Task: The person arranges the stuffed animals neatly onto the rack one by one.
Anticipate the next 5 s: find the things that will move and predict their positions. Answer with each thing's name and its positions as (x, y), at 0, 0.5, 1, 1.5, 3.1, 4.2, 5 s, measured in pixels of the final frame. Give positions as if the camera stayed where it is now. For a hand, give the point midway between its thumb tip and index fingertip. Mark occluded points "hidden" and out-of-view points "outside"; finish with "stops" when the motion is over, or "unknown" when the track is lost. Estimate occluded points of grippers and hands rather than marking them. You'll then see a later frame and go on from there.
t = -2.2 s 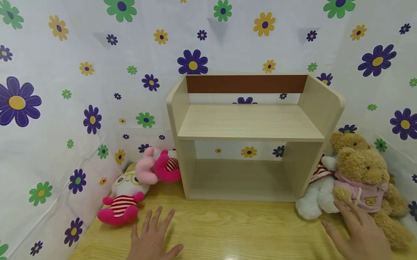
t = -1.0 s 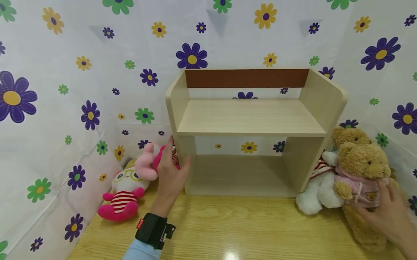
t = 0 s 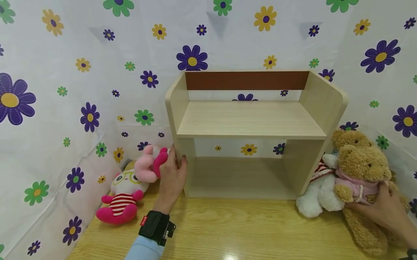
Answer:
brown teddy bear in pink shirt: (364, 192) (364, 191) (363, 190) (364, 191) (373, 199) (303, 195) (283, 178)
right hand: (348, 184) (349, 183) (341, 179) (342, 180) (354, 184) (286, 181) (270, 165)

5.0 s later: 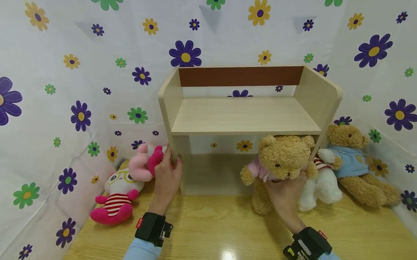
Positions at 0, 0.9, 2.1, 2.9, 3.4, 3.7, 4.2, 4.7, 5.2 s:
brown teddy bear in pink shirt: (279, 173) (270, 169) (265, 161) (263, 156) stops
right hand: (266, 161) (262, 167) (265, 162) (263, 153) (265, 163) (267, 174) (294, 190) (317, 185) (321, 189)

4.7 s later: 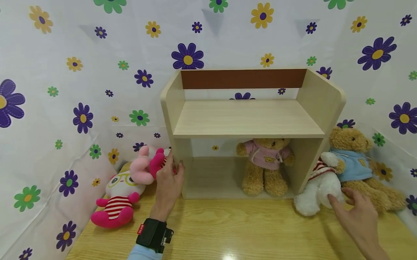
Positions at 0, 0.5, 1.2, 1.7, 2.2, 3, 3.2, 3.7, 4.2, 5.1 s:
white teddy bear in striped sweater: (321, 176) (322, 176) hidden hidden (347, 206) (345, 206) (346, 206) stops

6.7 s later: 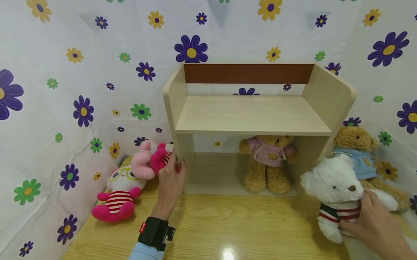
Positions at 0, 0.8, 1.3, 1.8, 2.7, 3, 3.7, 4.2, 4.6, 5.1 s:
white teddy bear in striped sweater: (349, 210) (326, 213) (292, 203) (261, 187) (229, 173) (224, 164) (223, 155) (222, 153) stops
right hand: (337, 203) (316, 205) (282, 191) (251, 176) (220, 160) (217, 153) (217, 144) (217, 141) (217, 140) (217, 146)

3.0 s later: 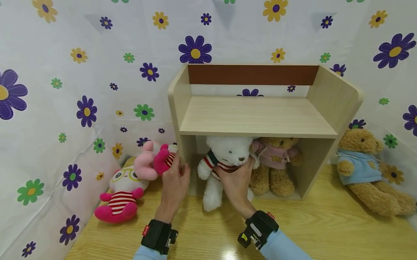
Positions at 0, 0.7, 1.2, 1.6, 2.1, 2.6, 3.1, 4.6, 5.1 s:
white teddy bear in striped sweater: (227, 165) (226, 157) stops
right hand: (220, 154) (220, 146) (220, 142) (220, 142) (220, 147) (216, 165) (212, 165) (236, 189) (324, 190)

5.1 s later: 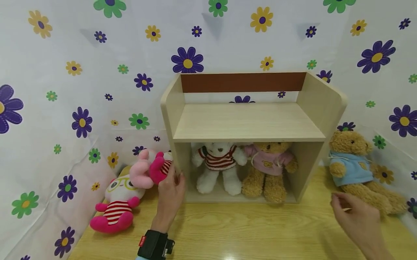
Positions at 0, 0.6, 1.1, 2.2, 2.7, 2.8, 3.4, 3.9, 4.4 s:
brown teddy bear in blue shirt: (354, 170) (354, 170) (354, 170) hidden hidden hidden (340, 194) stops
right hand: (317, 193) (351, 197) (352, 202) unknown

